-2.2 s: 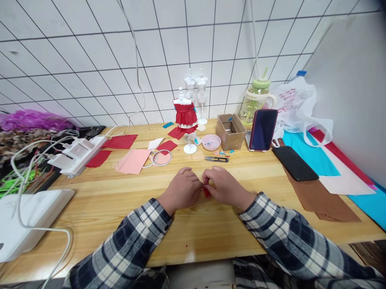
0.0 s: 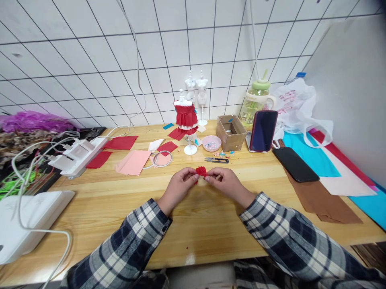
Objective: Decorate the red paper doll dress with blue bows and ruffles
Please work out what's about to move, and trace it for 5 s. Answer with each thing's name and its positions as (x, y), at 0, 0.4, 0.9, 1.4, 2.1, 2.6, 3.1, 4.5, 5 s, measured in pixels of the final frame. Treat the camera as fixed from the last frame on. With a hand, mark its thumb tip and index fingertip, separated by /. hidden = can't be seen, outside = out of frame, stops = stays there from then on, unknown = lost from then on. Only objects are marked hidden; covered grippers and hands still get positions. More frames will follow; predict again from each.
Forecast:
red pleated paper ruffle: (201, 172) (203, 175) (200, 175) (201, 177) (199, 175) (198, 175) (197, 176) (201, 181) (203, 168)
left hand: (201, 176)/(200, 175) (204, 181)/(203, 179) (205, 180)/(203, 180) (207, 182)/(203, 183) (203, 176)/(201, 178) (203, 176)/(201, 178) (201, 174)/(201, 176) (206, 185)/(201, 173) (201, 172)/(202, 175)
right hand: (205, 178)/(205, 177) (207, 176)/(206, 178) (204, 178)/(205, 170) (204, 179)/(204, 176) (202, 178)/(205, 178) (202, 180)/(204, 179) (203, 178)/(204, 178) (202, 179)/(202, 180) (209, 165)/(209, 165)

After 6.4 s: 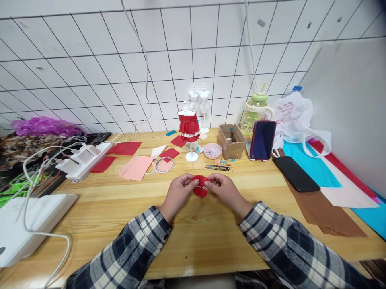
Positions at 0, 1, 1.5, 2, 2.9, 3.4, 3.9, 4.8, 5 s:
red pleated paper ruffle: (200, 185) (203, 190) (202, 187) (199, 185) (193, 180) (196, 182) stops
black thread snips: (218, 167) (218, 167) (218, 167) (216, 167) (206, 181) (206, 185) stops
left hand: (202, 181)/(199, 181) (205, 191)/(203, 191) (206, 192)/(205, 181) (202, 184)/(200, 184) (196, 179)/(196, 177) (199, 182)/(197, 180) (199, 181)/(199, 181) (199, 181)/(200, 181) (200, 183)/(200, 183)
right hand: (204, 184)/(206, 185) (206, 180)/(206, 185) (206, 182)/(206, 183) (220, 172)/(217, 166) (211, 179)/(206, 187) (208, 184)/(207, 192) stops

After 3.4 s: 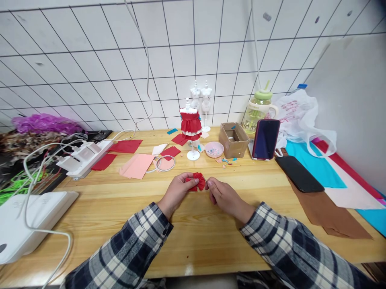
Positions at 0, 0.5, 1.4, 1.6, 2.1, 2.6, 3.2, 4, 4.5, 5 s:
red pleated paper ruffle: (198, 181) (198, 182) (198, 183) (198, 184) (198, 185) (198, 184) (199, 184) (199, 186) (199, 186) (200, 190)
left hand: (201, 181)/(198, 179) (201, 181)/(200, 180) (201, 180)/(201, 180) (201, 182)/(202, 183) (202, 183)/(201, 184) (202, 182)/(202, 183) (202, 181)/(201, 184) (203, 183)/(202, 185) (203, 183)/(202, 185) (205, 188)/(203, 190)

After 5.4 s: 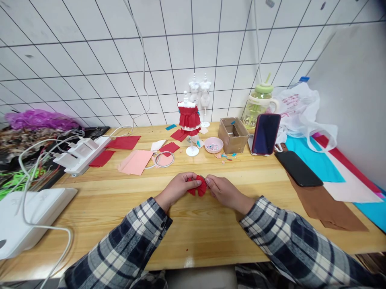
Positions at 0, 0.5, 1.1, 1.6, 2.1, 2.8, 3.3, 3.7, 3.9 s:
red pleated paper ruffle: (198, 185) (194, 178) (195, 176) (196, 177) (196, 178) (199, 191) (205, 181) (207, 187) (204, 182)
black thread snips: (207, 182) (209, 174) (206, 181) (206, 181) (207, 182) (207, 183) (218, 173) (215, 176) (217, 173)
left hand: (204, 183)/(202, 185) (197, 174)/(198, 175) (199, 174)/(196, 170) (199, 174)/(198, 173) (199, 175)/(198, 173) (207, 198)/(201, 160) (204, 179)/(202, 181) (206, 183)/(205, 184) (205, 180)/(204, 177)
right hand: (205, 180)/(209, 190) (210, 175)/(208, 181) (205, 180)/(205, 189) (204, 179)/(205, 190) (204, 180)/(206, 189) (200, 189)/(200, 184) (208, 174)/(211, 175) (206, 179)/(208, 179) (207, 176)/(209, 176)

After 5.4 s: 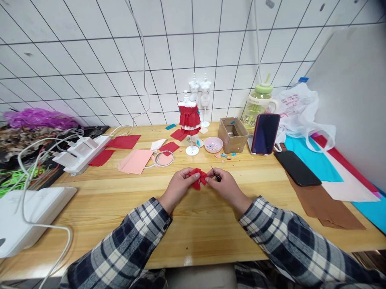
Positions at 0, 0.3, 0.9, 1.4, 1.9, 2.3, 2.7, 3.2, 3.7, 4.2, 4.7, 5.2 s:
red pleated paper ruffle: (198, 178) (200, 183) (199, 179) (202, 180) (198, 176) (200, 179) (196, 176) (190, 169) (191, 170) stops
black thread snips: (216, 175) (216, 176) (217, 175) (217, 173) (217, 173) (217, 176) (218, 174) (209, 179) (205, 191) stops
left hand: (202, 175)/(201, 175) (206, 181)/(203, 181) (206, 183)/(203, 178) (205, 180)/(199, 179) (204, 179)/(201, 175) (205, 179)/(203, 183) (203, 177)/(203, 177) (195, 168)/(195, 168) (197, 169)/(197, 171) stops
right hand: (205, 180)/(207, 179) (205, 179)/(206, 179) (205, 178)/(207, 178) (205, 176)/(209, 179) (204, 181)/(206, 176) (206, 182)/(206, 175) (205, 178)/(205, 173) (208, 172)/(204, 181) (201, 178)/(199, 184) stops

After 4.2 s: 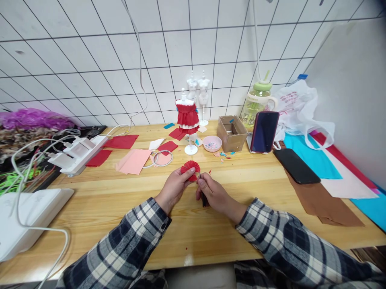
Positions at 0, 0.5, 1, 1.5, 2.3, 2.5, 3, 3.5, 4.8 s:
black thread snips: (203, 191) (203, 191) (203, 192) (204, 192) (205, 193) (205, 192) (206, 192) (208, 187) (204, 182)
right hand: (198, 180)/(198, 186) (200, 178)/(200, 185) (200, 179)/(200, 186) (200, 178)/(201, 185) (200, 179)/(200, 187) (200, 178)/(201, 187) (201, 178)/(202, 186) (204, 174)/(205, 183) (202, 177)/(205, 187)

